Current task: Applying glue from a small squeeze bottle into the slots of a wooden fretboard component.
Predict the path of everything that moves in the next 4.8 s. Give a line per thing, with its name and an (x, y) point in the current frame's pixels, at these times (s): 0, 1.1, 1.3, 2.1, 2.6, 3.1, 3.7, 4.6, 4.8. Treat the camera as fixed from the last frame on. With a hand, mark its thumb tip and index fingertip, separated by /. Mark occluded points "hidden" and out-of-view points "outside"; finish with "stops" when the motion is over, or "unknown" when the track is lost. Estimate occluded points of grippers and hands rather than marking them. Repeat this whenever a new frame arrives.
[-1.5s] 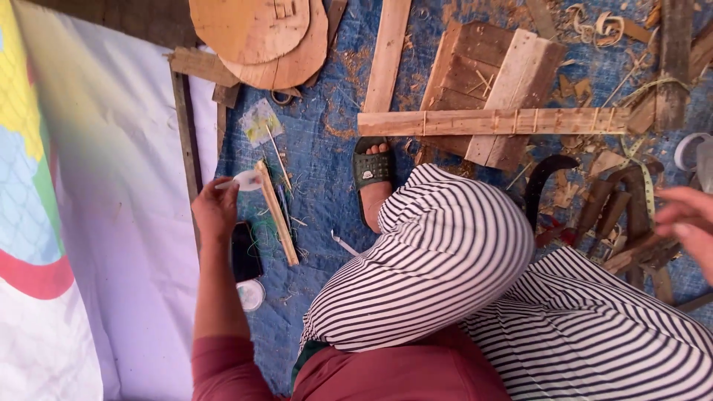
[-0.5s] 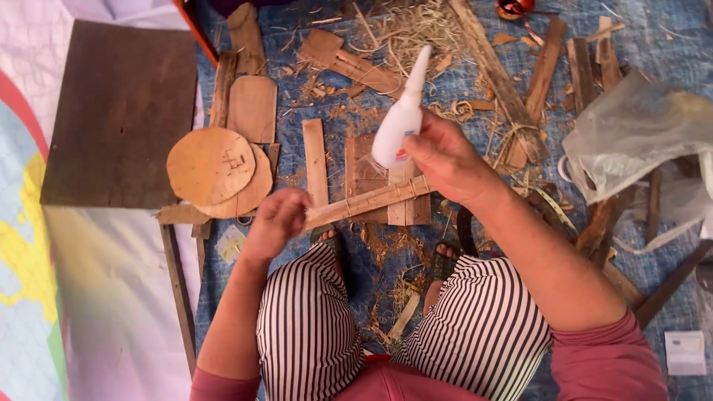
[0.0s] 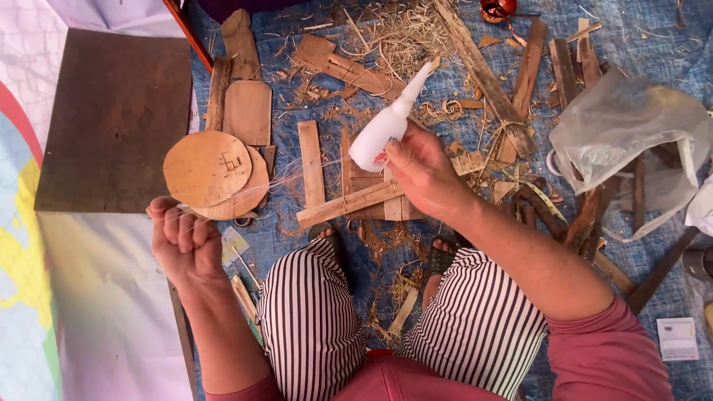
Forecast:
small white squeeze glue bottle: (382, 133) (389, 174) (383, 181) (417, 218) (431, 207) stops
thin wooden fret stick: (346, 112) (346, 112) (346, 112) (346, 112) (363, 100) (378, 89) (391, 114) (388, 140) (388, 142)
left hand: (152, 207)/(154, 205) (378, 168)/(384, 161) (367, 170)/(378, 164) (287, 194)/(285, 192) (364, 168)/(364, 171) (367, 176)/(368, 174) (369, 188)/(373, 184) (382, 222)/(388, 214) (382, 218)/(380, 219)
right hand: (389, 144)/(372, 129) (390, 192)/(385, 171) (390, 201)/(382, 182) (413, 226)/(410, 210) (429, 211)/(430, 201) stops

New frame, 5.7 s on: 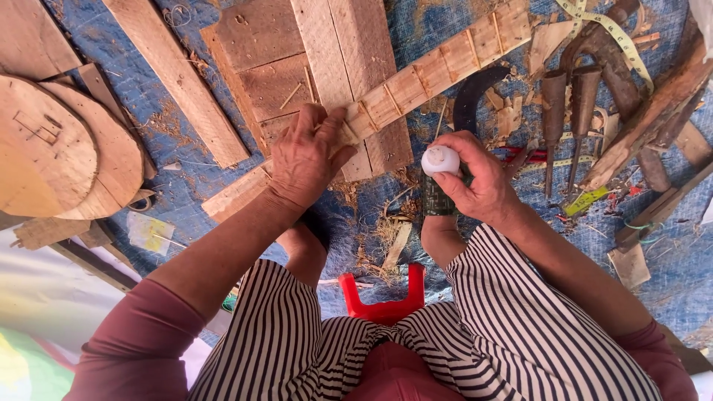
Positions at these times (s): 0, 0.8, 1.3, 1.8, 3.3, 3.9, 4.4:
small white squeeze glue bottle: (440, 162) (438, 163) (434, 160) (403, 152) (396, 136) (389, 133) (389, 132)
long wooden fretboard with frets: (372, 113) (376, 111) (375, 112) (360, 127) (356, 129) (351, 130) (350, 131)
left hand: (351, 144)/(340, 111) (366, 143)/(342, 106) (364, 145)/(336, 103) (370, 153)/(334, 109) (369, 149)/(340, 121) stops
right hand: (435, 171)/(435, 143) (433, 173)/(432, 144) (430, 171)/(427, 139) (403, 165)/(393, 131) (402, 148)/(392, 119) (397, 143)/(387, 115) (398, 142)/(387, 114)

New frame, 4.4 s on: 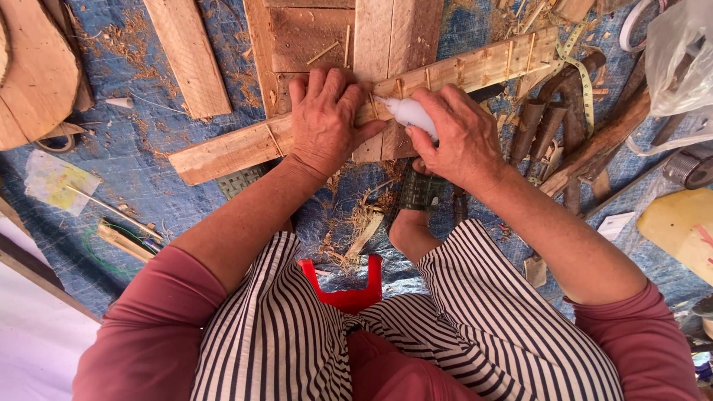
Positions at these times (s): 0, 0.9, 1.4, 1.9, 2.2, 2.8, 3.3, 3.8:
small white squeeze glue bottle: (411, 115) (415, 134) (413, 128) (412, 133) (411, 132) stops
left hand: (387, 122)/(366, 82) (379, 129)/(364, 84) (381, 127)/(363, 84) (378, 128)/(360, 83) (378, 129)/(364, 81) (378, 128)/(364, 83) (373, 144)/(365, 78) (355, 101)/(360, 105)
right hand: (415, 127)/(417, 95) (418, 147)/(418, 117) (419, 138)/(417, 112) (416, 145)/(417, 114) (416, 143)/(416, 112) (419, 144)/(416, 111) (422, 138)/(417, 108) (420, 138)/(416, 110)

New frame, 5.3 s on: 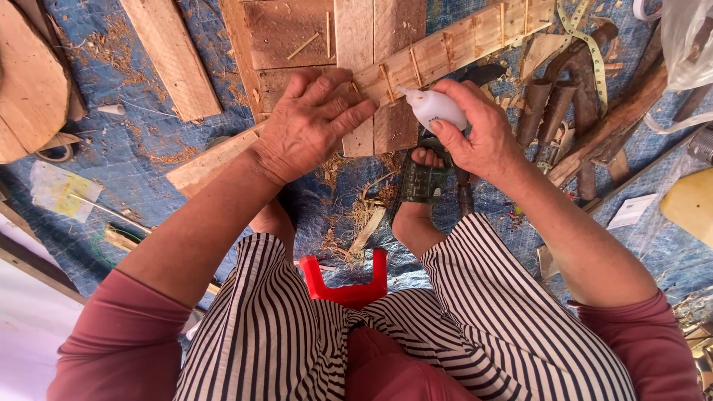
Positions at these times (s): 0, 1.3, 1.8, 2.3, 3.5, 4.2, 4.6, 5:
small white squeeze glue bottle: (436, 108) (375, 165) (390, 154) (377, 165) (371, 160) (371, 161) (383, 152) (380, 154)
left hand: (352, 122)/(373, 97) (353, 107)/(372, 74) (341, 87)/(336, 42) (340, 104)/(363, 73) (342, 86)/(351, 73) (338, 94)/(349, 77) (360, 117)/(349, 65) (368, 114)/(351, 67)
right hand: (436, 122)/(434, 90) (393, 153)/(384, 146) (390, 152)/(389, 136) (388, 161)/(379, 147) (379, 158)/(372, 144) (378, 160)/(372, 146) (392, 163)/(375, 139) (386, 163)/(376, 145)

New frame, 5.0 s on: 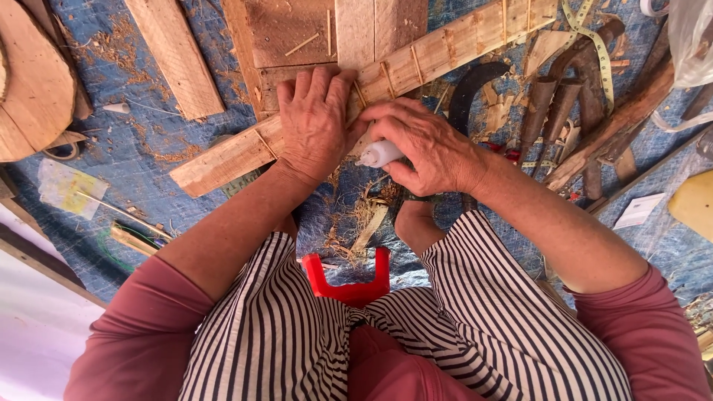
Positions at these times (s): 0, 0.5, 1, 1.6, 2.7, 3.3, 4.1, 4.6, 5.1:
small white squeeze glue bottle: (381, 154) (452, 114) (427, 132) (400, 109) (395, 108) (400, 120) (411, 117) (382, 97) (368, 99)
long wooden fretboard with frets: (367, 88) (367, 88) (367, 88) (361, 90) (360, 91) (359, 91) (359, 92) (357, 92) (354, 96)
right hand: (387, 163)/(377, 145) (456, 135)/(453, 99) (431, 144)/(426, 122) (402, 118)/(403, 89) (399, 115)/(398, 89) (406, 127)/(405, 101) (415, 130)/(408, 98) (386, 104)/(367, 65) (378, 107)/(356, 68)

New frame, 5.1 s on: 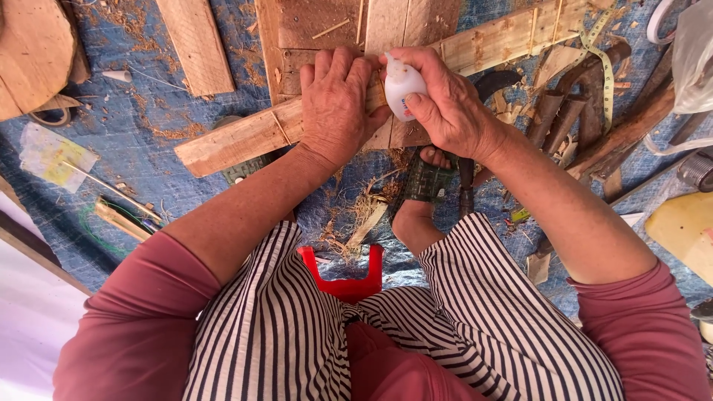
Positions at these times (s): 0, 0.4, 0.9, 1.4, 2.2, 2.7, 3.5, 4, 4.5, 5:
small white squeeze glue bottle: (403, 88) (395, 85) (390, 85) (403, 73) (461, 55) (498, 129) (477, 132) (452, 141) (449, 122) (438, 101)
left hand: (384, 105)/(373, 58) (381, 104)/(367, 59) (384, 104)/(372, 17) (383, 117)/(377, 18) (376, 96)/(373, 92) (382, 137)/(407, 116) (395, 116)/(389, 60) (372, 130)/(368, 73) (329, 224)/(321, 225) (304, 194)/(308, 180)
right hand: (412, 98)/(396, 55) (405, 95)/(390, 55) (401, 93)/(389, 58) (413, 77)/(399, 46) (474, 57)/(456, 10) (519, 139)/(496, 111) (478, 145)/(477, 106) (453, 156)/(452, 117) (447, 130)/(452, 99) (436, 108)/(438, 77)

